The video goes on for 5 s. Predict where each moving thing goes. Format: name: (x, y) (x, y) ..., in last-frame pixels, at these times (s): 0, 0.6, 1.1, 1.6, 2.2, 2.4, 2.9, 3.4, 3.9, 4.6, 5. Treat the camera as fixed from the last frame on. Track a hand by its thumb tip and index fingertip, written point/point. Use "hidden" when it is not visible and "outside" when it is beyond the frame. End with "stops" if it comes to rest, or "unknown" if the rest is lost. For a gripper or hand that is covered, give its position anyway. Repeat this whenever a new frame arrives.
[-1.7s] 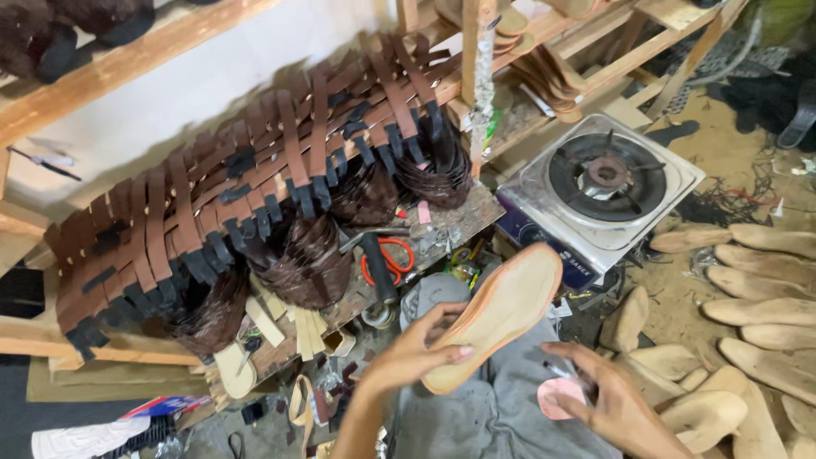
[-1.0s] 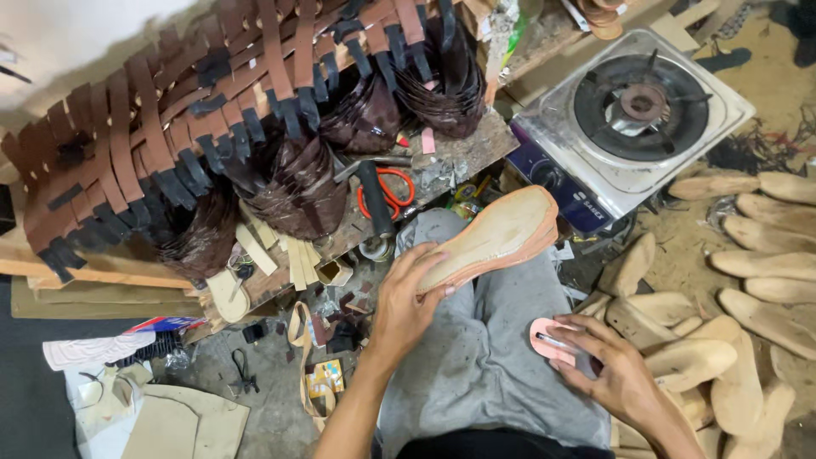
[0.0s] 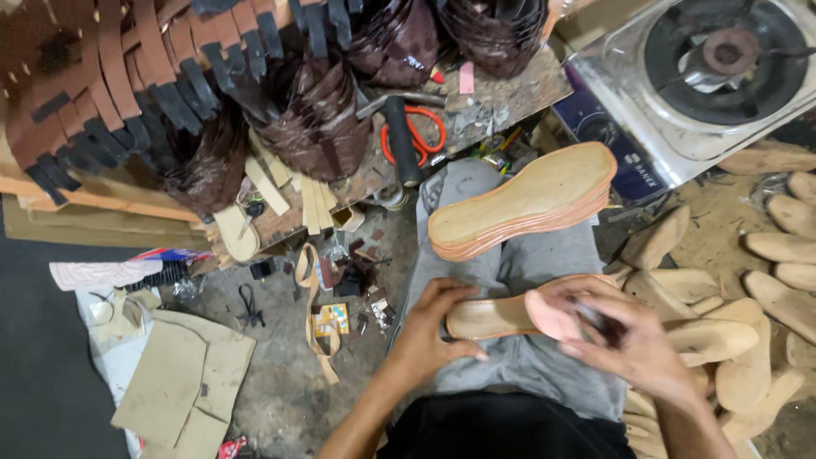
pink heel template: (552, 314) (463, 318) (465, 320) (468, 322) (462, 319) (463, 318) (465, 318) (466, 320) (439, 245) (470, 228) (465, 227)
ballpoint pen: (592, 316) (480, 323) (478, 329) (554, 331) (556, 318) (552, 318) (535, 323) (555, 338) (568, 393) (576, 355) (559, 298)
tan shoe sole: (516, 315) (535, 310) (538, 311) (535, 310) (531, 305) (533, 306) (531, 307) (531, 308) (514, 408) (518, 392) (518, 392)
left hand: (482, 353)/(474, 292) (408, 306)/(442, 300) (453, 324)/(449, 301) (456, 325)/(449, 301) (471, 344)/(459, 287) (472, 347)/(460, 293) (470, 345)/(470, 317) (472, 350)/(469, 316) (453, 274)/(430, 228) (483, 251)/(469, 204) (479, 251)/(468, 201)
right hand: (564, 348)/(557, 304) (470, 341)/(472, 285) (470, 344)/(469, 288) (522, 322)/(520, 313) (524, 309)/(517, 306) (521, 309)/(515, 306) (502, 313)/(500, 304) (510, 320)/(508, 304) (525, 404)/(517, 357) (546, 347)/(544, 325) (538, 301)/(547, 275)

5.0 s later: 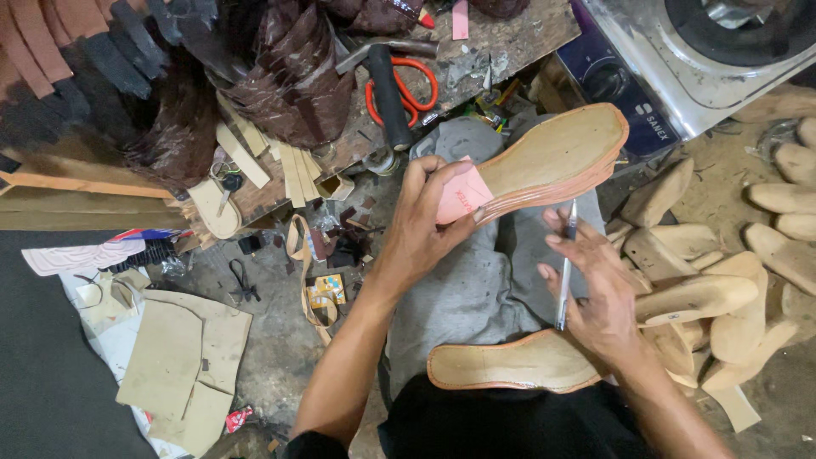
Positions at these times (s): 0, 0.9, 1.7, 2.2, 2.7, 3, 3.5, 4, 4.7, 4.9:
pink heel template: (463, 193) (475, 277) (470, 280) (469, 276) (473, 276) (472, 275) (472, 273) (526, 264) (508, 199) (472, 198)
ballpoint pen: (566, 265) (719, 263) (513, 283) (510, 279) (563, 288) (558, 284) (559, 296) (594, 297) (570, 198) (528, 199)
tan shoe sole: (533, 162) (533, 265) (537, 258) (537, 258) (539, 259) (538, 258) (536, 256) (535, 263) (512, 364) (512, 364)
left hand: (479, 218)/(466, 163) (484, 306)/(484, 257) (468, 310)/(445, 251) (471, 307)/(455, 250) (469, 306)/(466, 266) (469, 304)/(466, 269) (470, 301)/(464, 266) (480, 308)/(473, 260) (466, 259)/(426, 195) (471, 234)/(436, 172)
right hand: (543, 268)/(554, 241) (683, 238)/(716, 228) (497, 301)/(492, 268) (493, 300)/(490, 265) (520, 271)/(513, 262) (516, 270)/(509, 267) (509, 288)/(503, 276) (540, 296)/(555, 242) (537, 230)/(533, 166) (501, 221)/(474, 171)

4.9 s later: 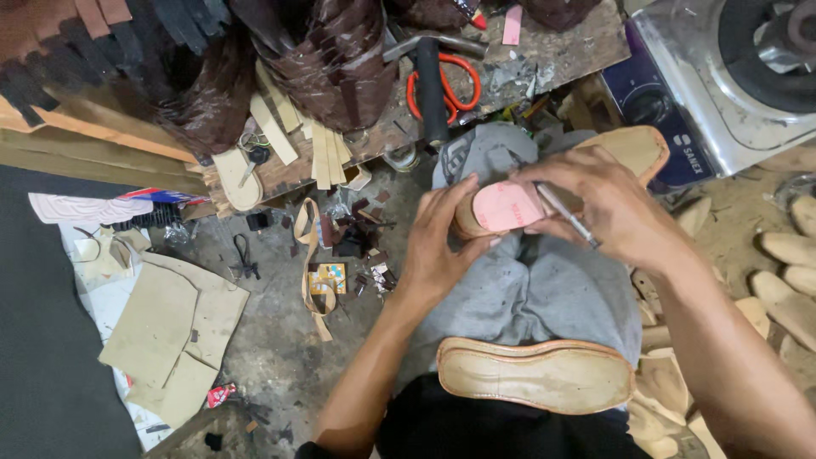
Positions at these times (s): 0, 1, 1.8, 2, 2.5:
pink heel template: (507, 205) (502, 284) (493, 289) stops
ballpoint pen: (565, 214) (542, 299) (534, 307) (535, 308) (582, 314)
tan shoe sole: (561, 182) (574, 275) (567, 278) stops
left hand: (498, 241)/(475, 174) (490, 317)/(477, 250) (494, 319)/(490, 256) (493, 319)/(488, 258) (488, 317)/(494, 289)
right hand: (533, 232)/(515, 179) (518, 314)/(521, 273) (508, 319)/(510, 276) (507, 319)/(508, 277) (548, 301)/(543, 288)

